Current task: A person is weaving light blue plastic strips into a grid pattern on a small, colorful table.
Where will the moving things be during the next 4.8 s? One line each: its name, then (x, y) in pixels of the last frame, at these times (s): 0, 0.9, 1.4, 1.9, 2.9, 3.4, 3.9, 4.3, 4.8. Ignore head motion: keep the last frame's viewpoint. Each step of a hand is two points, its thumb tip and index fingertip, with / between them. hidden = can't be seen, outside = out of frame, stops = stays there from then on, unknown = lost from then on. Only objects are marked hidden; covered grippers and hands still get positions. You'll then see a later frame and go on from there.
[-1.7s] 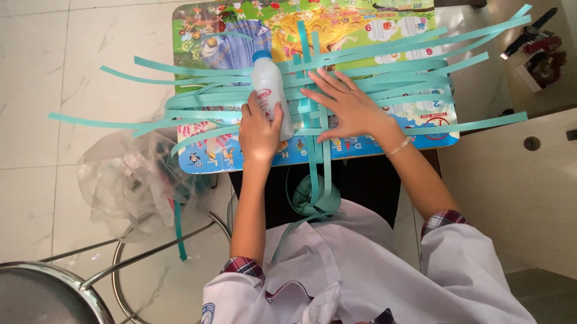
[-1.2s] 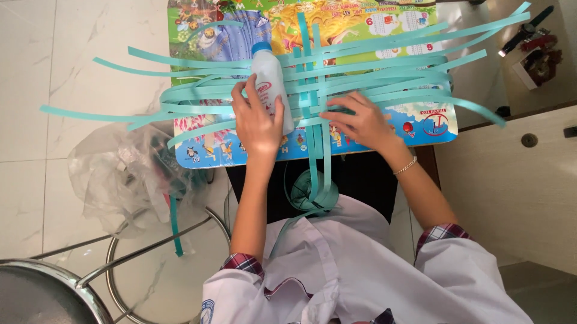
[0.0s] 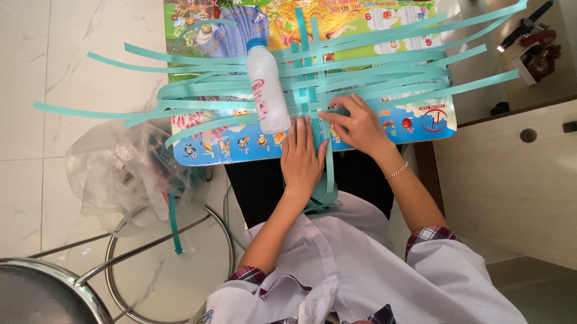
left hand: (328, 138)/(307, 117) (320, 139)/(308, 116) (309, 137)/(307, 115) (300, 130)/(309, 119) (290, 105)/(291, 112) (287, 100)/(286, 106) (291, 91)/(285, 102) (273, 90)/(279, 97) (276, 90)/(281, 97)
right hand: (331, 116)/(320, 115) (323, 106)/(314, 96) (322, 104)/(313, 98) (323, 103)/(312, 99) (322, 104)/(313, 99) (322, 106)/(312, 100) (324, 105)/(314, 100) stops

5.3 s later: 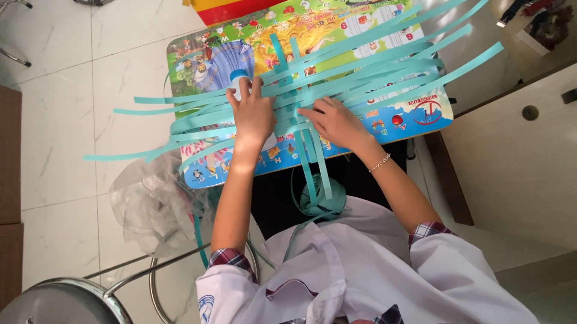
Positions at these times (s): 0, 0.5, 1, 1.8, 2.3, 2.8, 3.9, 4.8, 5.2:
left hand: (263, 107)/(271, 109) (266, 108)/(274, 112) (265, 107)/(273, 110) (269, 106)/(274, 102) (268, 103)/(275, 103) (260, 101)/(267, 102) (258, 93)/(264, 100) (258, 86)/(264, 83) (267, 72)/(274, 66)

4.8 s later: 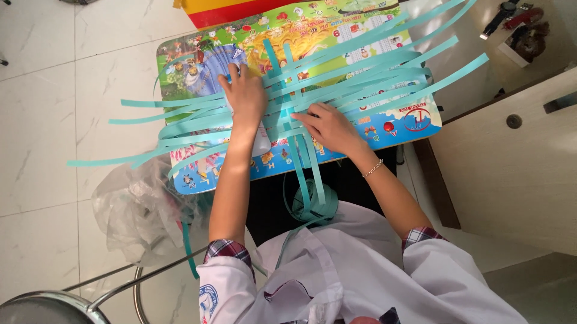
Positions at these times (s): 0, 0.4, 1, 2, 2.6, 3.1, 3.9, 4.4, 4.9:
darker teal plastic strip: (288, 122) (288, 122) (286, 122) (285, 110) (285, 111) (285, 111) (282, 108) (276, 106) (279, 105)
left hand: (252, 90)/(258, 87) (261, 77)/(268, 71) (259, 55)/(257, 58) (303, 154)/(298, 144) (282, 109)/(280, 89) (283, 107)/(275, 86) (280, 89)/(263, 70) (292, 129)/(284, 110) (295, 125)/(279, 108)
right hand: (305, 120)/(295, 118) (305, 120)/(294, 118) (306, 122)/(292, 116) (326, 173)/(321, 174) (317, 164)/(311, 174) (313, 163)/(309, 178) (290, 94)/(285, 78) (289, 95)/(286, 78) (256, 60)/(253, 39)

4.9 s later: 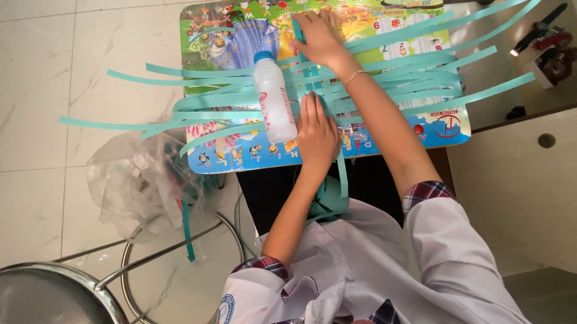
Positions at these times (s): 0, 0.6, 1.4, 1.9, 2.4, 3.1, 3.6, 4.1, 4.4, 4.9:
left hand: (328, 115)/(315, 95) (327, 116)/(314, 96) (325, 115)/(314, 96) (326, 116)/(314, 96) (321, 158)/(314, 150) (326, 162)/(317, 162) (313, 154)/(313, 148) (320, 148)/(311, 129) (321, 148)/(314, 132) (327, 148)/(311, 145)
right hand: (292, 40)/(293, 17) (300, 34)/(292, 21) (302, 53)/(304, 53) (308, 32)/(305, 7) (320, 55)/(311, 52) (324, 75)/(321, 61) stops

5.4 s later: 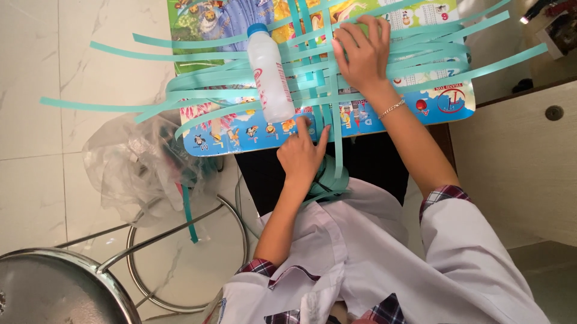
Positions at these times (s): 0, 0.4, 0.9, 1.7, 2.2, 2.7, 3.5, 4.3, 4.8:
left hand: (328, 126)/(307, 126) (328, 128)/(307, 126) (322, 126)/(309, 132) (321, 127)/(306, 110) (323, 113)/(319, 90) (324, 110)/(309, 88) stops
right hand: (335, 38)/(335, 34) (345, 101)/(341, 93) (338, 129)/(335, 113) (325, 104)/(319, 93) (326, 106)/(321, 97) (322, 94)/(315, 89) (318, 88)/(312, 80) (320, 88)/(316, 82) (322, 86)/(316, 81)

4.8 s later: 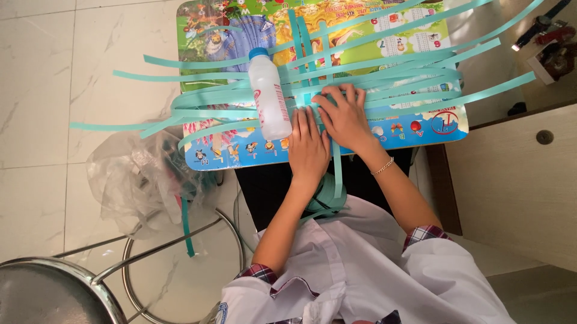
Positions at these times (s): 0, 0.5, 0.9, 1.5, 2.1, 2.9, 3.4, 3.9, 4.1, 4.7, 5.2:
left hand: (323, 130)/(309, 109) (323, 129)/(308, 109) (324, 130)/(308, 107) (324, 130)/(308, 108) (325, 129)/(309, 109) (324, 129)/(308, 108) (324, 129)/(308, 108) (325, 129)/(308, 108) (329, 128)/(308, 107) (337, 98)/(319, 75) (329, 96)/(313, 77)
right hand: (320, 106)/(315, 101) (316, 100)/(311, 92) (309, 90)/(308, 86) (308, 93)/(307, 87) (305, 84)/(299, 68) (303, 85)/(308, 76) (304, 85)/(305, 74) (316, 49)/(315, 47) (318, 57)/(317, 56) (323, 51)/(324, 35) (313, 45)/(320, 16)

